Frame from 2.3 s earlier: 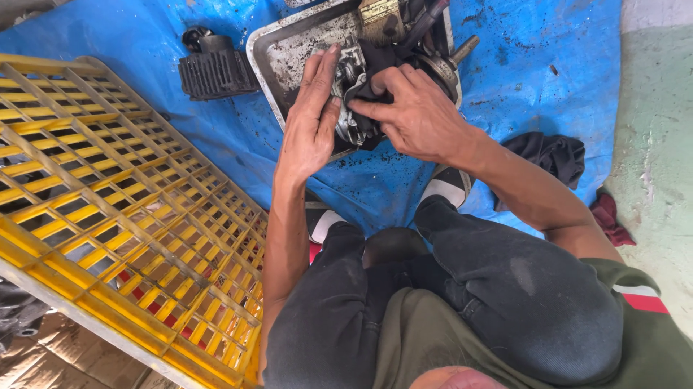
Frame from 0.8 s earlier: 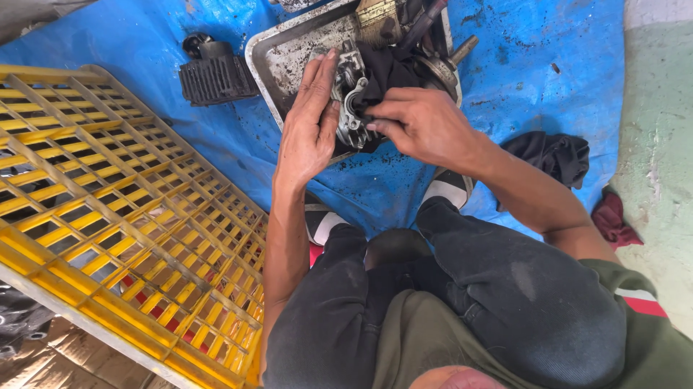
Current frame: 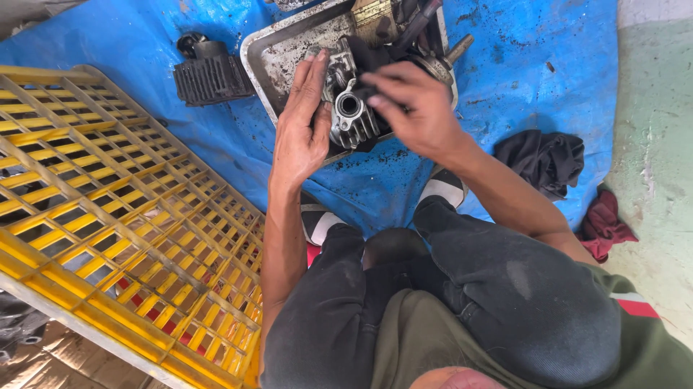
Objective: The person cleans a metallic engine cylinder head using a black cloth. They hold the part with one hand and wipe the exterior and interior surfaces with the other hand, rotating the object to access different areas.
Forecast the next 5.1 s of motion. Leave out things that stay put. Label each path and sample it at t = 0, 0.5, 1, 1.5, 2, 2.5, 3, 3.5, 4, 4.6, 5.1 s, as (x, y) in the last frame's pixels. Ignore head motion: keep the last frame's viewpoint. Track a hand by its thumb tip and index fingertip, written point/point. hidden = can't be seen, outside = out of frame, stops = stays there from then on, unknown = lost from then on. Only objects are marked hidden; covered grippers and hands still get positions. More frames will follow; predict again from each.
black cloth: (374, 63) (382, 67) (391, 59) (400, 55) (390, 53) (372, 39) (396, 55) (424, 62) (415, 63) (414, 74) (385, 59)
left hand: (328, 106)/(324, 56) (329, 92)/(325, 53) (317, 93)/(319, 55) (317, 92)/(318, 55) (318, 97)/(323, 56) stops
right hand: (375, 105)/(369, 85) (364, 129)/(360, 111) (381, 118)/(374, 108) (382, 120)/(377, 105) (372, 99)/(371, 88) (353, 59)/(351, 46) (367, 89)/(369, 82) (383, 117)/(373, 102) (382, 128)/(374, 114) (397, 144)/(389, 134) (380, 45)/(386, 17)

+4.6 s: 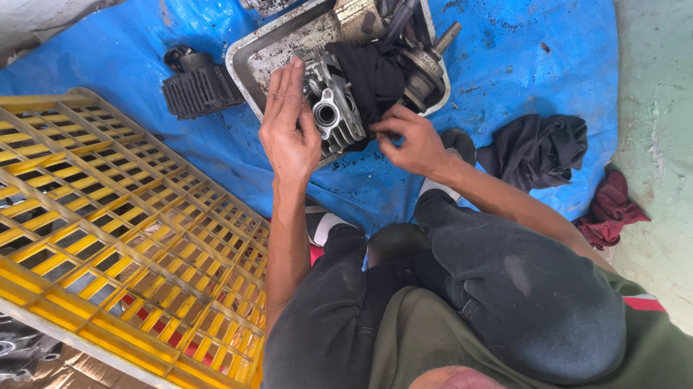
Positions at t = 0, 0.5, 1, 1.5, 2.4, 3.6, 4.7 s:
metal finned cylinder head: (328, 106) (324, 104) (328, 101) (330, 99) (334, 98) (338, 95) (340, 92)
black cloth: (374, 76) (338, 57) stops
small dark sandpaper piece: (369, 23) (366, 26) (371, 79) (361, 95) (363, 103) (368, 107) (369, 104)
left hand: (297, 99)/(298, 61) (298, 103)/(295, 62) (305, 102)/(301, 55) (308, 98)/(302, 54) (312, 98)/(305, 54) (320, 96)/(312, 52) (321, 94)/(314, 51)
right hand: (383, 142)/(374, 132) (360, 41)/(363, 12) (390, 71)/(383, 53) (365, 109)/(360, 83) (366, 107)/(360, 98) (366, 99)/(366, 99) (365, 98)/(367, 98)

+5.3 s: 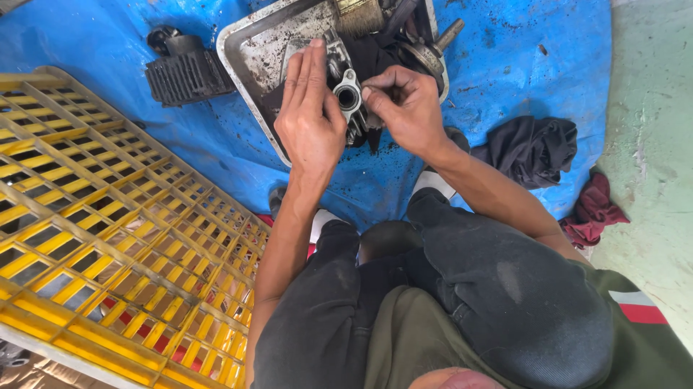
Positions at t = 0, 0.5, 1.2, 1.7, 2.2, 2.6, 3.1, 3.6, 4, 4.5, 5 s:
small dark sandpaper piece: (371, 97) (372, 100) (369, 82) (372, 85) (370, 81) (371, 79) (370, 77) (373, 82) (374, 81) (373, 74) (376, 82)
left hand: (320, 91)/(317, 44) (320, 95)/(317, 48) (327, 92)/(317, 48) (342, 91)/(313, 43) stops
right hand: (367, 96)/(368, 97) (366, 92)/(365, 90) (359, 84)/(361, 71) (362, 84)/(366, 75) (362, 86)/(365, 72) (360, 81)/(365, 71) (362, 80)/(369, 70) stops

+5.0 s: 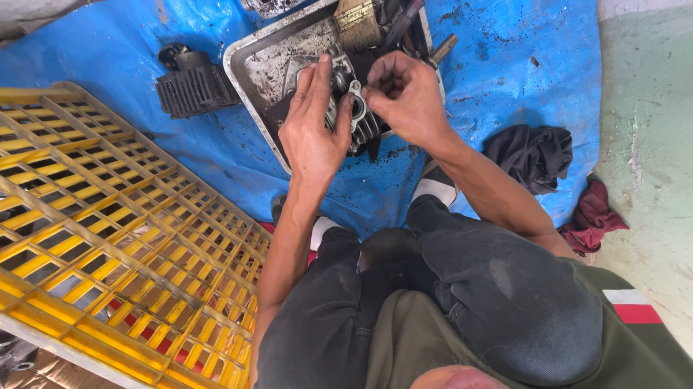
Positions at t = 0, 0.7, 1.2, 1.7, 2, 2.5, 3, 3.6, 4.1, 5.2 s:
small dark sandpaper piece: (377, 89) (380, 84) (387, 90) (388, 99) (391, 94) (388, 91) (380, 92) (385, 91) stops
right hand: (365, 88)/(372, 78) (370, 85)/(379, 76) (374, 95)/(370, 77) (369, 100)/(370, 93) (372, 93)/(374, 87) (377, 101)/(372, 82) (368, 94)/(362, 82) (364, 88)/(368, 83) (365, 89)/(373, 84) (371, 91)/(376, 87)

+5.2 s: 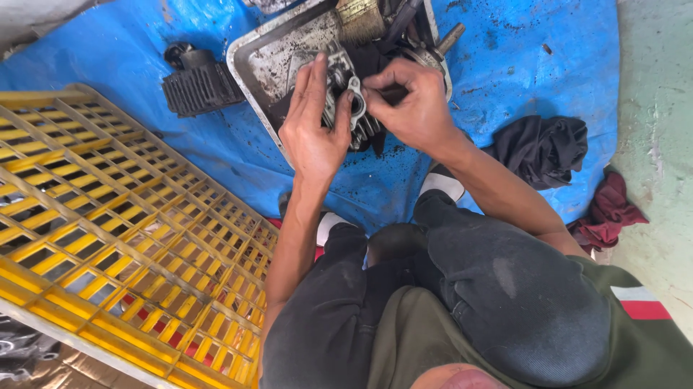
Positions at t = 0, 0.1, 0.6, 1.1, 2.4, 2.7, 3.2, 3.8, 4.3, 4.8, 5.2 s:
small dark sandpaper piece: (387, 94) (400, 97) (387, 91) (386, 88) (389, 82) (390, 79) (389, 78) (392, 81) (398, 92) stops
left hand: (346, 94)/(320, 57) (345, 93)/(318, 54) (350, 93)/(323, 55) (352, 94)/(325, 56) (357, 95)/(332, 60) stops
right hand: (370, 91)/(375, 86) (377, 96)/(379, 91) (374, 97)/(374, 83) (369, 92)/(372, 83) (376, 90)/(376, 70) (377, 90)/(377, 69) (376, 87)/(376, 68) (376, 90)/(379, 72) (381, 91)/(382, 79) stops

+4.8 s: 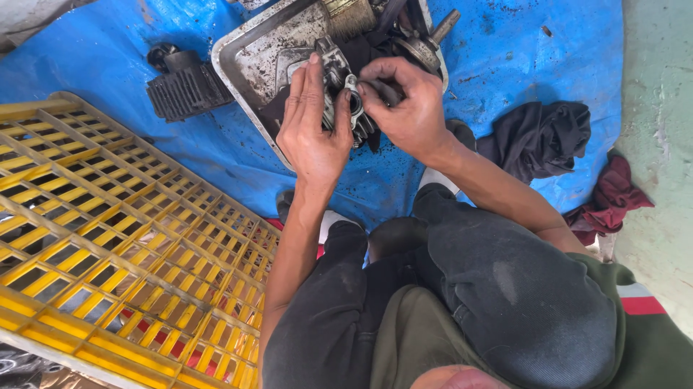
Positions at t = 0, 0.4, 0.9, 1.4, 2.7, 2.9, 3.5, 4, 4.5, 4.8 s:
right hand: (364, 89)/(370, 73) (364, 87)/(370, 78) (365, 92)/(368, 87) (364, 88)/(369, 85) (362, 89)/(370, 90) (364, 89)/(370, 87) (370, 88)/(378, 71) (361, 89)/(369, 77) (364, 88)/(369, 75) (366, 81)/(371, 70)

